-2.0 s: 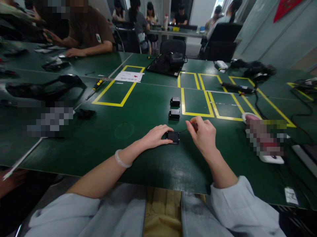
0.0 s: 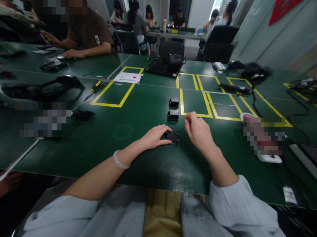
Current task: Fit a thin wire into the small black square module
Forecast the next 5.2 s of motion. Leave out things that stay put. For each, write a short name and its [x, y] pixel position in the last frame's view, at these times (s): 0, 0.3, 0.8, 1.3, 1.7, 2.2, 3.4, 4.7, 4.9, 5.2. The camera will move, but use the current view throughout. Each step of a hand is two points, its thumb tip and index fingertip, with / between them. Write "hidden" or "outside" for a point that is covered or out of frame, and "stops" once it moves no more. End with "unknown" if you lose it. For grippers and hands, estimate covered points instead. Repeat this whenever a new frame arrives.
right hand: [186, 121]/[185, 120] [183, 122]/[185, 124] [187, 121]/[185, 120] [187, 120]/[184, 119] [186, 119]/[185, 120] [185, 119]/[185, 121] [181, 116]/[182, 117] [180, 116]/[183, 117] [182, 117]/[183, 117] [184, 118]/[184, 118]

